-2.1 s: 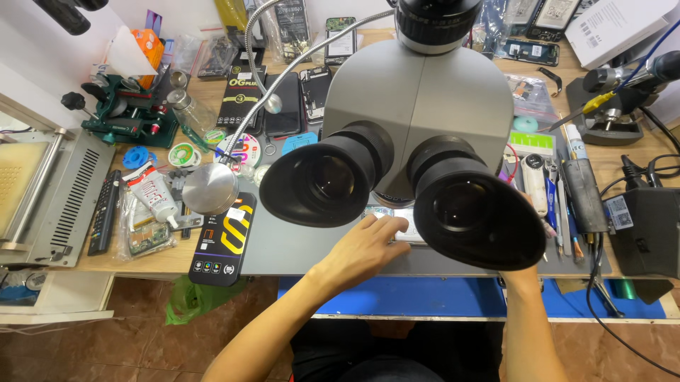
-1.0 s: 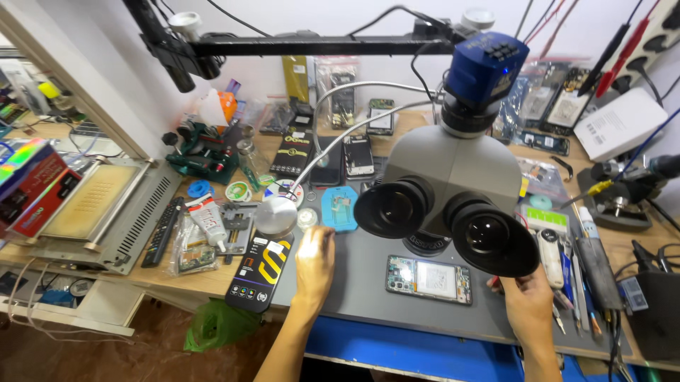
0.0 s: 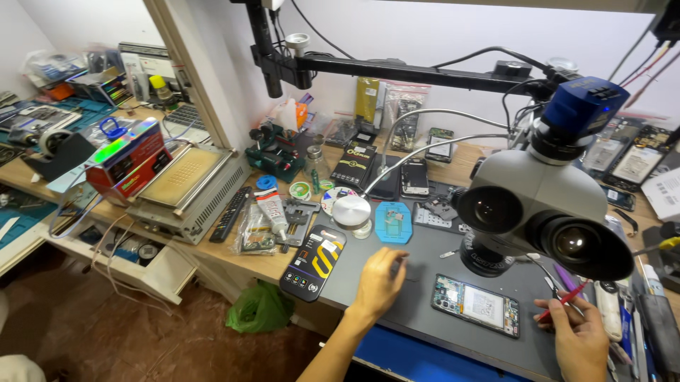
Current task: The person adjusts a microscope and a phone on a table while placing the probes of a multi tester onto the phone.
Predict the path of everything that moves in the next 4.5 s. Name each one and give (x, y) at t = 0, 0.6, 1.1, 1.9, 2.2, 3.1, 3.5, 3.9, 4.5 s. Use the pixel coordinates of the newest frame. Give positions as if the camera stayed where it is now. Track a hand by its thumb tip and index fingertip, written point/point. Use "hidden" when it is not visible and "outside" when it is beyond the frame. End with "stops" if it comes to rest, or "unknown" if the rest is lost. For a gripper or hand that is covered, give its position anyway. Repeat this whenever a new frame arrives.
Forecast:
red multimeter probe: (559, 302) (565, 303) (565, 303) (564, 305) (568, 301) (513, 335) (522, 315) (497, 316) (504, 303)
black multimeter probe: (397, 265) (395, 274) (395, 275) (394, 275) (395, 275) (432, 303) (434, 281) hidden hidden
left hand: (403, 262)/(405, 254) (403, 271)/(407, 265) (404, 272)/(408, 266) (405, 271)/(410, 268) (405, 270)/(410, 267) (429, 286)/(437, 292) (429, 275)/(433, 266) (431, 281)/(433, 267) (434, 289)/(434, 275)
right hand: (556, 300)/(563, 297) (560, 300)/(567, 299) (557, 301)/(562, 298) (561, 303)/(566, 296) (558, 303)/(566, 295) (505, 334)/(500, 339) (496, 302)/(490, 296) (485, 305)/(469, 291) (488, 297)/(485, 291)

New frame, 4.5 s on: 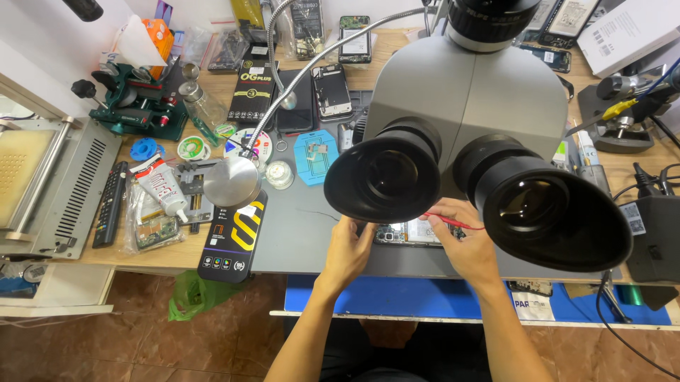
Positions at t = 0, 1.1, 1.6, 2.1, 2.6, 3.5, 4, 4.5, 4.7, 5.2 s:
black multimeter probe: hidden (365, 224) (366, 222) (370, 216) stops
left hand: (373, 225)/(371, 209) (378, 222)/(377, 203) (381, 220)/(374, 192) (383, 219)/(381, 209) stops

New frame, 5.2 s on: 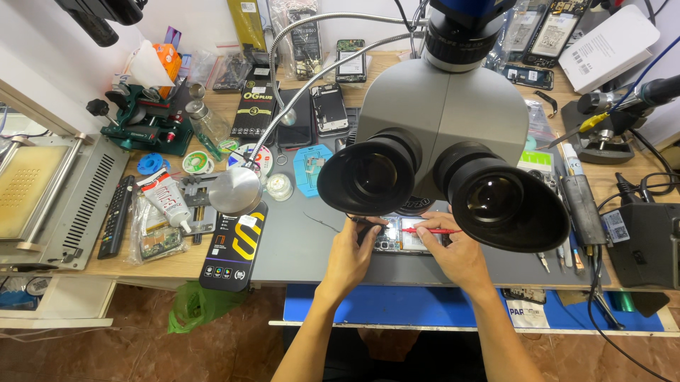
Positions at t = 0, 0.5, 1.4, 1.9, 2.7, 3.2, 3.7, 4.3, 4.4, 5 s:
opened smartphone: (407, 235) (407, 235) (407, 235) (407, 235) (407, 235) (413, 234) (367, 232) (357, 231) stops
red multimeter probe: (431, 230) (429, 228) (432, 227) (431, 226) (431, 227) (455, 249) (415, 233) (439, 228) (447, 219) (464, 208)
black multimeter probe: (364, 222) (366, 221) (367, 219) (367, 219) (367, 220) (351, 225) (365, 239) (343, 230) (351, 230) (369, 238)
left hand: (377, 226)/(375, 221) (378, 226)/(375, 221) (377, 225)/(376, 221) (377, 225)/(375, 221) (377, 224)/(376, 220) (365, 229)/(363, 223) (381, 244)/(379, 237) (354, 236)/(347, 224) (364, 239)/(357, 221) (374, 249)/(369, 229)
right hand: (420, 230)/(417, 228) (421, 228)/(419, 226) (422, 226)/(416, 227) (423, 226)/(416, 228) (423, 226)/(416, 227) (438, 258)/(458, 217) (384, 258)/(403, 224) (423, 235)/(422, 218) (440, 221)/(436, 207) (380, 262)/(384, 229)

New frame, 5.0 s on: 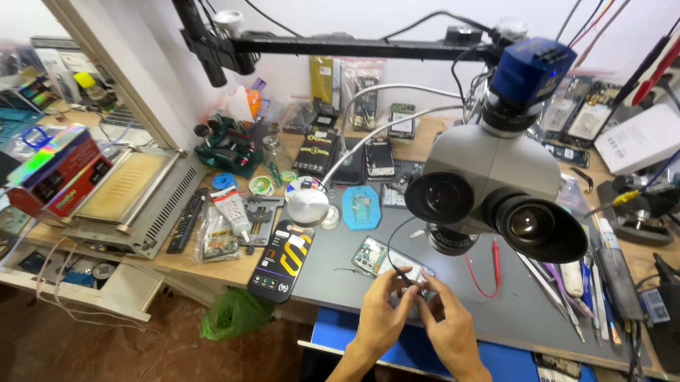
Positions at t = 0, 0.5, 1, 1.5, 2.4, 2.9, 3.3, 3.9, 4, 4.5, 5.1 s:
black multimeter probe: (407, 280) (474, 264) (459, 279) stops
short thin black wire: (348, 270) (331, 269) (355, 280) (397, 307) (466, 308) (504, 309) hidden hidden hidden hidden hidden
left hand: (414, 287)/(411, 269) (373, 278)/(379, 268) (350, 281)/(354, 275) (397, 321)/(402, 300) (388, 338)/(404, 310) (363, 287)/(365, 265) (365, 256)/(359, 236) (368, 262)/(356, 237) (368, 262)/(356, 236) (372, 262)/(365, 239) (385, 254)/(389, 240)
right hand: (415, 303)/(422, 273) (483, 282)/(492, 261) (358, 303)/(362, 274) (399, 307)/(399, 300) (394, 349)/(393, 335) (507, 308)/(497, 306) (535, 263)/(536, 264) (536, 267)/(536, 269) (540, 268)/(537, 264) (535, 270)/(535, 278) (548, 275)/(550, 269)

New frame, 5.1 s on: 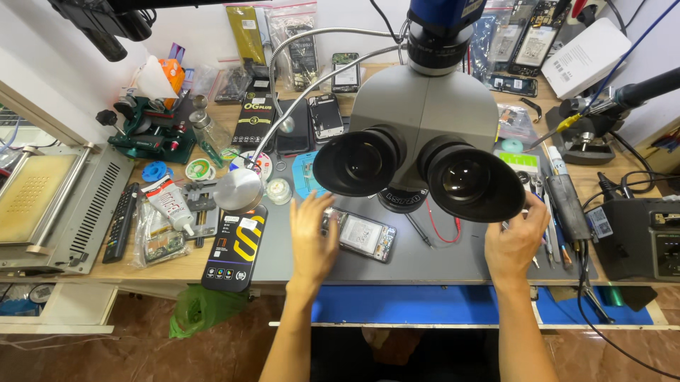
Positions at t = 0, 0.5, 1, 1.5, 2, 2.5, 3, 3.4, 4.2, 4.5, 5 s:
red multimeter probe: (458, 225) (458, 225) (458, 225) (452, 209) (452, 205) (451, 208) (452, 210) (456, 210) (471, 201) (463, 213) (466, 216)
left hand: (339, 217)/(340, 202) (330, 218)/(322, 200) stops
right hand: (503, 207)/(504, 201) (459, 209)/(468, 198) (448, 212)/(455, 198) (456, 214)/(453, 199) (456, 214)/(453, 199) (457, 214)/(454, 199) (460, 215)/(455, 200) (462, 214)/(458, 197) (472, 207)/(465, 189) (463, 212)/(463, 191) (463, 208)/(460, 195)

